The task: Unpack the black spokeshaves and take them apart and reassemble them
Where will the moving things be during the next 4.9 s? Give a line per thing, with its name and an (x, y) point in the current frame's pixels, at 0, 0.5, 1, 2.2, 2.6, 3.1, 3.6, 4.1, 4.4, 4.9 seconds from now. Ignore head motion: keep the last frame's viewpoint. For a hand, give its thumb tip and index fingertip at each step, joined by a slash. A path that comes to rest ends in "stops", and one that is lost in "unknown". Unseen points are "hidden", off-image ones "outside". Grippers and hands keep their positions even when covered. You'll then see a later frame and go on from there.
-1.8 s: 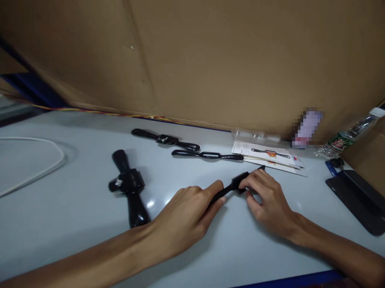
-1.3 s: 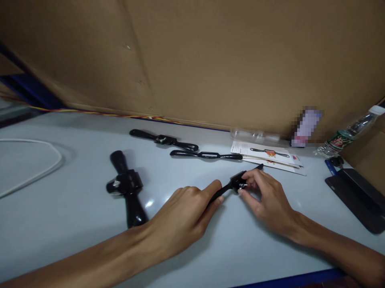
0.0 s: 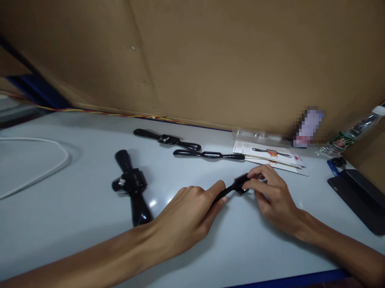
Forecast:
black spokeshave: (240, 183) (241, 182) (241, 182) (238, 176) (239, 179) (235, 173) stops
slotted steel blade: hidden hidden hidden (238, 181) (238, 184) (244, 189) (252, 181) (253, 177) stops
left hand: (223, 196)/(219, 203) (224, 195)/(219, 202) (222, 197)/(218, 205) (225, 188)/(216, 199) (232, 187)/(216, 202) (226, 177)/(215, 188) (213, 180)/(210, 186) (215, 167)/(216, 165) (163, 142)/(179, 131) (149, 144)/(150, 143)
right hand: (257, 186)/(242, 189) (254, 189)/(241, 184) (248, 190)/(245, 181) (247, 188)/(239, 186) (247, 189)/(240, 185) (255, 196)/(254, 202) (266, 184)/(263, 194) (262, 181)/(266, 188) (274, 166)/(266, 161) (271, 167)/(265, 168)

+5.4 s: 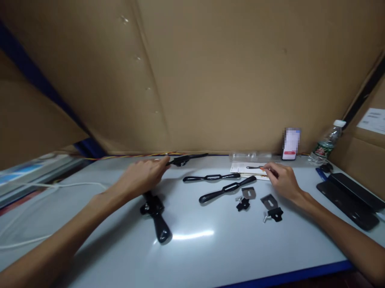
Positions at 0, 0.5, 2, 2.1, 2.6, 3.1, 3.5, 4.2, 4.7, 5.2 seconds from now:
black spokeshave: (181, 161) (230, 192) (233, 199) stops
left hand: (168, 166)/(166, 167) (227, 201)/(215, 212) (222, 213)/(225, 220) (222, 212)/(225, 221) (223, 211)/(225, 219) (222, 211)/(225, 219) (223, 212)/(226, 217) (222, 212)/(226, 217) (222, 213)/(226, 214) (223, 213)/(225, 218)
right hand: (267, 169)/(263, 171) (263, 167)/(268, 182) (238, 208)/(240, 210) (239, 209)/(240, 211) (238, 207)/(234, 205) (243, 204)/(234, 207) (239, 205)/(235, 209) (241, 206)/(232, 209) (235, 212)/(234, 215) (238, 211)/(232, 212)

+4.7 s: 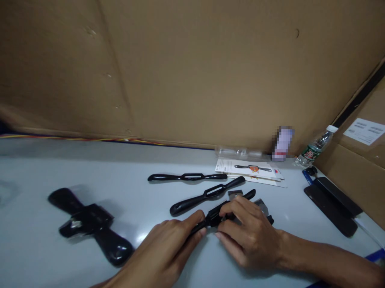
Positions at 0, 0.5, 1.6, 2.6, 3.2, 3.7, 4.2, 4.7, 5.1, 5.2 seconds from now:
left hand: (201, 227)/(207, 226) (203, 229)/(205, 232) stops
right hand: (222, 229)/(219, 233) (225, 227)/(217, 229) (223, 221)/(215, 218) (219, 223)/(218, 219) (220, 221)/(219, 227) (232, 215)/(216, 214) (228, 221)/(209, 223) (221, 221)/(217, 224) (225, 223)/(215, 227) (223, 222)/(212, 222)

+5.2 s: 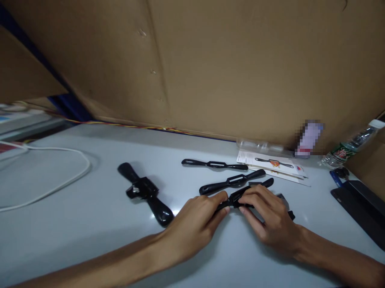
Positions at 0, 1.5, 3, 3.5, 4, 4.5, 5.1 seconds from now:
black spokeshave: (238, 197) (239, 195) (241, 188) (190, 137) (177, 146) stops
black spokeshave: (143, 190) (143, 190) (143, 190) (143, 190) (143, 190) (143, 190) (137, 196)
left hand: (228, 205)/(225, 212) (224, 203)/(219, 211) (225, 199)/(217, 208) (180, 147)/(172, 154) (165, 149)/(169, 147) (148, 144)/(164, 140) (119, 203)/(112, 200)
right hand: (246, 207)/(236, 205) (246, 206)/(240, 204) (246, 209)/(244, 211) (252, 205)/(248, 210) (252, 201)/(248, 205) (264, 181)/(261, 186) (263, 180)/(259, 186)

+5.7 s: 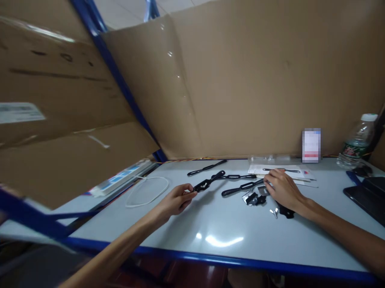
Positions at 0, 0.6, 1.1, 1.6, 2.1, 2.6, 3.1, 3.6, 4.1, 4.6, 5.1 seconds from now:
black spokeshave: (203, 186) (257, 176) (258, 180) (257, 181) (254, 179) stops
left hand: (202, 192)/(191, 195) (251, 183)/(248, 188) (250, 189)/(252, 193) (248, 189)/(250, 194) (250, 187)/(247, 194) (250, 189)/(246, 195) (251, 187)/(246, 195) stops
right hand: (267, 180)/(265, 185) (259, 178)/(268, 190) (256, 182)/(262, 191) (261, 187)/(263, 193) (258, 180)/(260, 193) (255, 181)/(257, 193) (259, 186)/(253, 187) (262, 179)/(257, 182) (258, 184)/(254, 186) (262, 186)/(252, 186) (262, 185)/(251, 185)

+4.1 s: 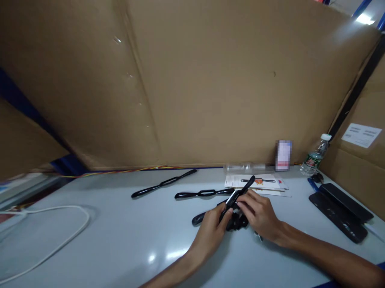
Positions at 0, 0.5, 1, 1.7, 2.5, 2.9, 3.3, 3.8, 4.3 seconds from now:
left hand: (235, 208)/(232, 219) (236, 210)/(231, 222) (235, 209)/(230, 221) (234, 206)/(236, 217) (231, 204)/(229, 216) (228, 208)/(225, 218) stops

